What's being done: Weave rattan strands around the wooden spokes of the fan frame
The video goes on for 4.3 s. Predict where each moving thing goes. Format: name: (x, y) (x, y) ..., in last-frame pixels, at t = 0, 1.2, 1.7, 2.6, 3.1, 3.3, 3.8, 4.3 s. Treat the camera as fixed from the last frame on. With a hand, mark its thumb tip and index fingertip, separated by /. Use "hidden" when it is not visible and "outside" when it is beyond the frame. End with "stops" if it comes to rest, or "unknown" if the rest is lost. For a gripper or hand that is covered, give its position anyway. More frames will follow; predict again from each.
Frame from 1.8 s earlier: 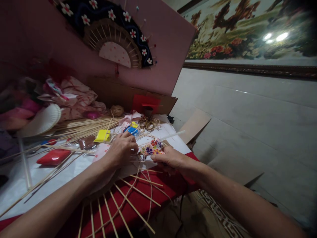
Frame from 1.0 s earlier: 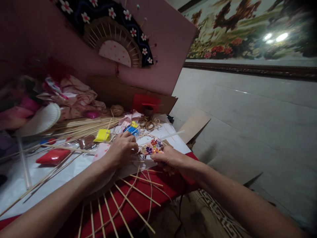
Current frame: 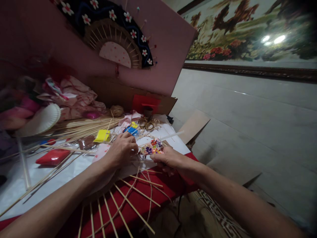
floral-patterned hot glue gun: (154, 147) (154, 148) (155, 148) (171, 149) (174, 154) stops
right hand: (151, 156)/(157, 162) (150, 157)/(157, 162) (151, 155)/(156, 161) (177, 152)/(172, 145) (161, 153)/(158, 154) (143, 158)/(145, 161) (141, 157)/(141, 160) (144, 155)/(142, 155)

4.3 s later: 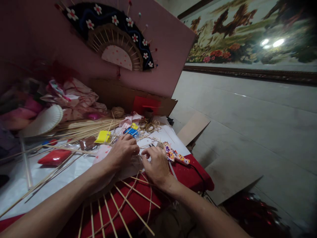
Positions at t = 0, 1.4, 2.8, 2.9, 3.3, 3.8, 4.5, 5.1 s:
fan frame with wooden spokes and pink center: (110, 177) (111, 177) (108, 173) (107, 173) (105, 171) (97, 177) (95, 178) (91, 176)
tan rattan strand: (137, 175) (137, 174) (138, 172) (139, 172) (141, 168) (138, 169) (137, 167) (135, 168)
right hand: (144, 156)/(143, 156) (141, 158)/(142, 160) (146, 163)/(142, 164) (148, 163)/(143, 163) (152, 160)/(145, 160) (143, 156)/(139, 156) (140, 151)/(139, 154) (172, 153)/(168, 156)

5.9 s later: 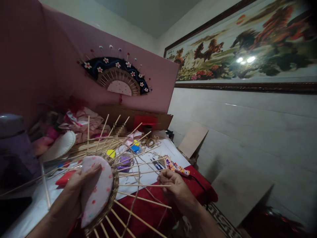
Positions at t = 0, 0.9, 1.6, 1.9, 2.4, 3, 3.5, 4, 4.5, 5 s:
right hand: (160, 177)/(160, 181) (175, 172)/(175, 178) (161, 198)/(162, 207) (149, 209)/(150, 215) (150, 202)/(148, 206) (164, 179)/(164, 185) (169, 170)/(172, 177) (159, 175)/(163, 178) (152, 169)/(145, 172) (146, 166)/(144, 162)

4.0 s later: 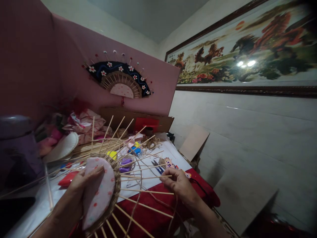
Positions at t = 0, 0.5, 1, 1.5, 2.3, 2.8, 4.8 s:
right hand: (160, 177)/(164, 180) (153, 171)/(146, 174) (148, 167)/(145, 164) (149, 171)/(144, 168) (154, 173)/(149, 171) (170, 167)/(169, 171) (147, 181)/(145, 172)

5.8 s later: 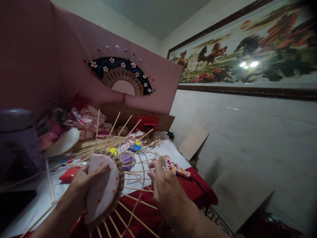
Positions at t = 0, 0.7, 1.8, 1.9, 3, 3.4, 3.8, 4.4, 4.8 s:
right hand: (155, 176)/(149, 170) (149, 170)/(145, 172) (150, 171)/(144, 169) (150, 171)/(144, 169) (157, 179)/(152, 179) (176, 176)/(162, 177) (182, 163)/(169, 177) (148, 195)/(150, 191) (146, 187)/(142, 185)

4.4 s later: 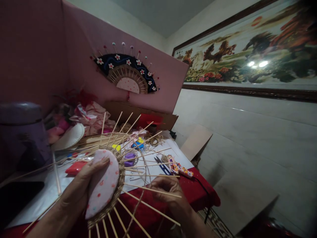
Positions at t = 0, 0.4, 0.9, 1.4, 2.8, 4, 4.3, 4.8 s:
right hand: (152, 192)/(153, 188) (149, 184)/(146, 181) (146, 179)/(142, 180) (147, 174)/(146, 175) (148, 177)/(148, 177) (150, 179)/(146, 178) (152, 183)/(148, 181) (181, 182)/(179, 189)

